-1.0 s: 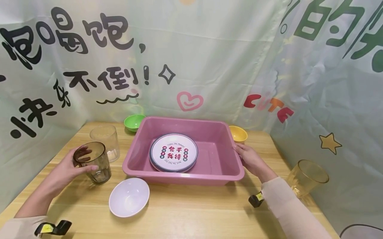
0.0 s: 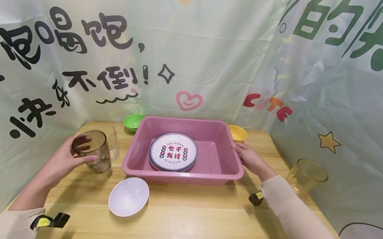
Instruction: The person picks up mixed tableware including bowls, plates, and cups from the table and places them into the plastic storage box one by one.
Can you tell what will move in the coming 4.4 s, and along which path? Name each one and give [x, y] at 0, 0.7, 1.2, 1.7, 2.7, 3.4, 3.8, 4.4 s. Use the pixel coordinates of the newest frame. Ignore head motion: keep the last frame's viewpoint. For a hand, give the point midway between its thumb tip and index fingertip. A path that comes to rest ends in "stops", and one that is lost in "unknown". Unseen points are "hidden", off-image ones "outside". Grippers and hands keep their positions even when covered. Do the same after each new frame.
smoky gray tumbler: [94, 151] [100, 138] [112, 130] [129, 124] [156, 119] [170, 118] [178, 117] [187, 119]
left hand: [94, 147] [99, 135] [112, 125] [130, 118] [157, 113] [172, 111] [181, 111] [189, 112]
right hand: [235, 145] [235, 145] [235, 145] [234, 145] [236, 136] [226, 123] [220, 118] [212, 113]

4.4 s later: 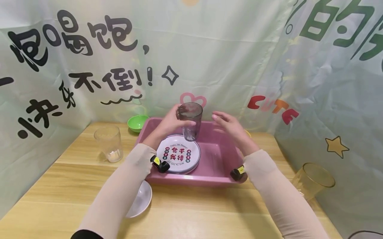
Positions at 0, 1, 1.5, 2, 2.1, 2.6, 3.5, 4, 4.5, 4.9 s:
smoky gray tumbler: [190, 121] [203, 123] [207, 125] [208, 128] [208, 129] [208, 132] [207, 136] stops
left hand: [193, 114] [207, 115] [212, 117] [213, 121] [214, 123] [214, 126] [215, 131] [214, 130] [211, 128] [205, 125]
right hand: [216, 115] [216, 112] [219, 114] [218, 118] [217, 119] [216, 123] [213, 128] [215, 127] [219, 124] [223, 122]

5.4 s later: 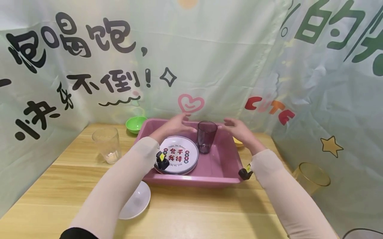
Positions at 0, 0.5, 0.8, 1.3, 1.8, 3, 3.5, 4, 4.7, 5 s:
left hand: [197, 122] [186, 120] [176, 117] [156, 117] [132, 117] [100, 128] [99, 135] [105, 140] [108, 140] [108, 138]
right hand: [225, 123] [230, 127] [233, 132] [235, 139] [235, 142] [234, 145] stops

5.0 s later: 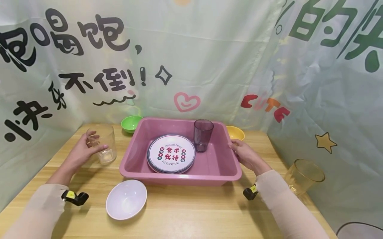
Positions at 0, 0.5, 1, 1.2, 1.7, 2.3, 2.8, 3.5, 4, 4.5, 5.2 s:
clear tumbler: [103, 144] [103, 138] [107, 129] [109, 126] [117, 121] [139, 119] [154, 116] [172, 110] [183, 107] [195, 106] [203, 104]
left hand: [103, 138] [103, 133] [108, 125] [109, 122] [119, 117] [143, 114] [157, 112] [174, 104] [186, 102] [197, 101] [206, 99]
right hand: [232, 144] [231, 144] [231, 144] [231, 144] [231, 144] [231, 144] [233, 141] [227, 122] [221, 110] [214, 101] [214, 96]

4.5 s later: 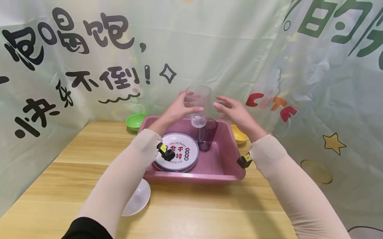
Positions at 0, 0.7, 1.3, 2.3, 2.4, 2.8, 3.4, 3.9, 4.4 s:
clear tumbler: [199, 106] [207, 104] [208, 107] [208, 117] [209, 118] [208, 121] [208, 124] stops
left hand: [201, 100] [210, 98] [212, 100] [211, 108] [211, 109] [211, 113] [212, 116] [212, 117] [207, 116]
right hand: [218, 100] [218, 95] [219, 99] [219, 107] [219, 108] [218, 111] [218, 115] stops

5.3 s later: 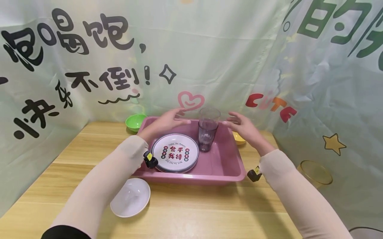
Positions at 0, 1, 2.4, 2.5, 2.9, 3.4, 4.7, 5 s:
left hand: [191, 115] [160, 123] [140, 139] stops
right hand: [229, 117] [241, 127] [267, 145] [269, 146] [282, 150] [298, 157] [324, 173] [327, 174]

